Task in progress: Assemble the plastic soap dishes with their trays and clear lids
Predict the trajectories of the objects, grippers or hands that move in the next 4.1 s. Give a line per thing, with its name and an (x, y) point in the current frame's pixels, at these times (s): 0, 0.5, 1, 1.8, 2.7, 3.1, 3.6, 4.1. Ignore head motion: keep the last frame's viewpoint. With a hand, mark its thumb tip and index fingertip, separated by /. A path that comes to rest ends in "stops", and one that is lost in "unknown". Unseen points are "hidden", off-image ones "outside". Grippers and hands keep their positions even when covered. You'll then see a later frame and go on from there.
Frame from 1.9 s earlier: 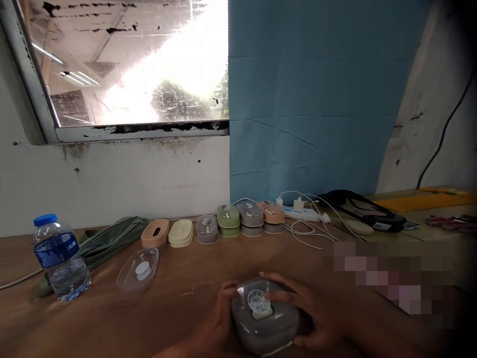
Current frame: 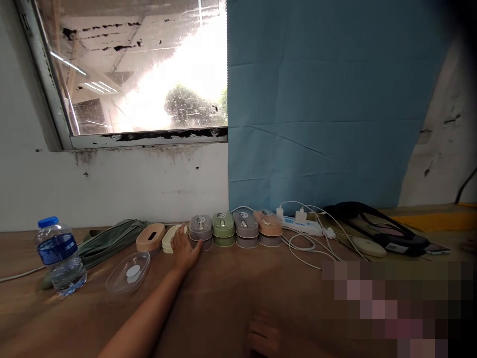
cream soap dish tray: (171, 236) (175, 230) (224, 275) (237, 326) (242, 350) (240, 346) (236, 343) (236, 346)
peach slotted soap dish body: (151, 237) (151, 237) (151, 237) (155, 234) (240, 315) (239, 313) stops
clear lid with round sticker: (128, 272) (128, 272) (128, 272) (128, 272) (128, 272) (128, 272) (134, 271) (136, 262)
left hand: (198, 239)/(185, 224) (179, 240)/(180, 240) (209, 301)/(212, 294) (158, 241)/(158, 241) (216, 347)/(232, 337) (177, 294)/(183, 277) (132, 281)/(140, 271) (128, 267)/(129, 265)
right hand: (257, 353)/outside outside (276, 337)/(258, 320) (273, 356)/(254, 348) outside/(243, 306) (264, 349)/(246, 289) (257, 343)/(248, 282) (260, 348)/(245, 283)

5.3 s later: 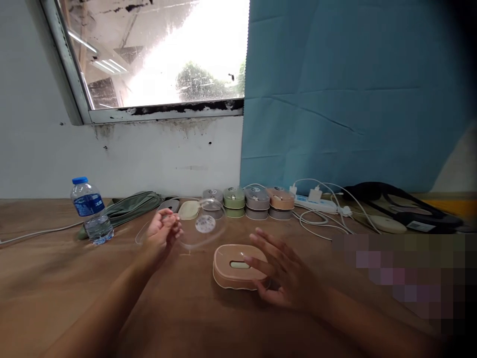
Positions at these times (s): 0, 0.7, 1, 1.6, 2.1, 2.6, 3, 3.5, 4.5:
peach slotted soap dish body: (241, 266) (241, 265) (241, 265) (247, 266) (250, 269) (251, 288) (256, 269) (190, 202) (191, 209)
clear lid with round sticker: (200, 225) (243, 259) (242, 258) (249, 261) (252, 264) (251, 281) (255, 264) (190, 198) (191, 205)
cream soap dish tray: (189, 210) (190, 208) (190, 219) (186, 247) stops
left hand: (175, 216)/(170, 214) (197, 220)/(199, 211) (192, 235)/(193, 225) (240, 297)/(254, 251) (243, 293)/(258, 253) (229, 317)/(259, 260) (246, 306)/(256, 240) (193, 208)/(184, 192) (172, 217)/(172, 214)
right hand: (262, 276)/(241, 259) (261, 290)/(247, 252) (256, 286)/(244, 252) (297, 266)/(289, 233) (342, 257)/(344, 236) (270, 313)/(246, 253) (281, 281)/(264, 234) (269, 266)/(268, 269) (266, 270)/(268, 274)

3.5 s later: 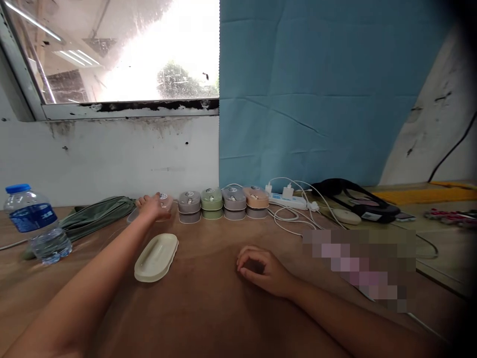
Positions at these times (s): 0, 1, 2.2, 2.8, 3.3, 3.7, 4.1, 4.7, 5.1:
cream soap dish tray: (157, 258) (157, 258) (182, 282) (220, 286) (229, 286) (231, 299) (234, 314) (220, 299) (220, 297)
grey slotted soap dish body: (139, 215) (145, 214) (171, 235) (174, 237) (180, 239) (220, 263) (229, 286) (221, 275) (221, 274)
left hand: (168, 213)/(158, 196) (146, 224)/(146, 220) (164, 253)/(171, 241) (167, 257)/(173, 246) (171, 261)/(179, 250) (207, 292)/(215, 280) (218, 317)/(228, 302) (139, 256)/(143, 235) (116, 260)/(120, 258)
right hand: (239, 270)/(240, 273) (238, 274)/(240, 278) (217, 314)/(196, 295) (247, 306)/(235, 307) (239, 320)/(218, 309) (251, 296)/(237, 264) (252, 315)/(230, 258) (247, 302)/(230, 255) (245, 303)/(232, 252)

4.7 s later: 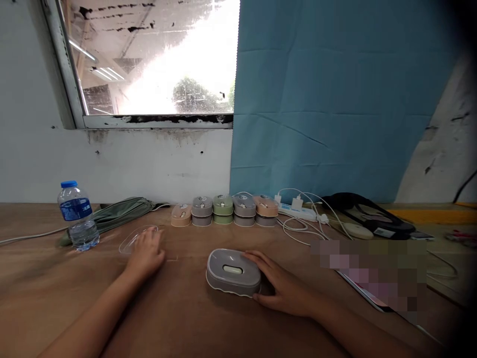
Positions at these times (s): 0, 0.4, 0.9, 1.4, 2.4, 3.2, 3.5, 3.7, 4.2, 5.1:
cream soap dish tray: (232, 293) (232, 293) (230, 310) (230, 306) stops
grey slotted soap dish body: (233, 272) (233, 272) (232, 285) stops
clear lid with round sticker: (139, 242) (138, 240) (178, 217) (225, 249) (230, 258) (229, 268) (230, 271) stops
left hand: (159, 250)/(162, 232) (138, 252)/(141, 251) (169, 233)/(169, 229) (199, 271)/(209, 269) (207, 281)/(205, 241) (207, 287)/(207, 252) (207, 295)/(206, 260) (208, 298)/(208, 265) (208, 299)/(208, 266) (208, 300)/(209, 261)
right hand: (258, 298)/(242, 255) (256, 299)/(244, 253) (261, 314)/(243, 255) (261, 286)/(253, 264) (256, 271)/(253, 250) (254, 286)/(250, 256) (254, 291)/(251, 262) (254, 290)/(250, 263) (256, 299)/(252, 270) (255, 306)/(239, 260)

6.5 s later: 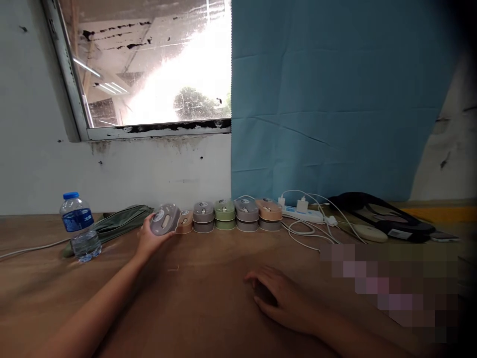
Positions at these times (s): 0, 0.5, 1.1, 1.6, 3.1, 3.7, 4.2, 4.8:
grey slotted soap dish body: (165, 220) (184, 212) (180, 214) (180, 214) (180, 214) (184, 212) (197, 249) (220, 284)
clear lid with round sticker: (164, 217) (184, 208) (180, 210) (180, 210) (180, 210) (184, 208) (195, 245) (219, 277)
left hand: (173, 231)/(157, 214) (191, 218)/(176, 206) (202, 268)/(199, 264) (208, 279)/(201, 292) (210, 279)/(203, 292) (188, 217)/(175, 206) (198, 259)/(183, 244) (216, 317)/(211, 269)
right hand: (262, 300)/(246, 284) (262, 297)/(248, 286) (264, 300)/(255, 297) (270, 291)/(267, 290) (275, 294)/(270, 291) (274, 303)/(269, 301) (272, 299)/(267, 298) (263, 315)/(242, 300)

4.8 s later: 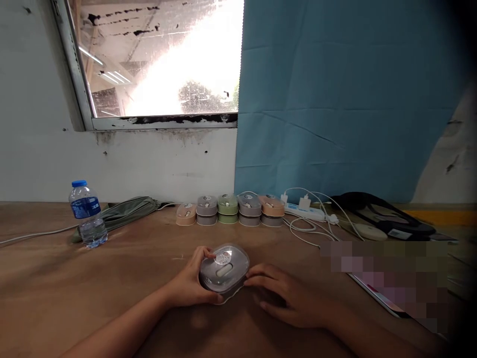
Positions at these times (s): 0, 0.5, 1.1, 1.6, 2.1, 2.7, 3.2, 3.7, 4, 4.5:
cream soap dish tray: (232, 294) (232, 300) (232, 301) (231, 301) (229, 306) stops
clear lid with round sticker: (224, 266) (227, 267) (227, 268) (226, 268) (226, 272) (205, 240) (177, 218) (165, 230) (149, 238) (141, 242)
left hand: (220, 302)/(215, 259) (218, 299)/(216, 259) (216, 301)/(216, 260) (213, 299)/(215, 259) (211, 308)/(214, 262) (205, 257)/(198, 233) (169, 246)/(185, 228) (156, 242)/(166, 237) (160, 244)/(161, 245) (155, 243)/(156, 248)

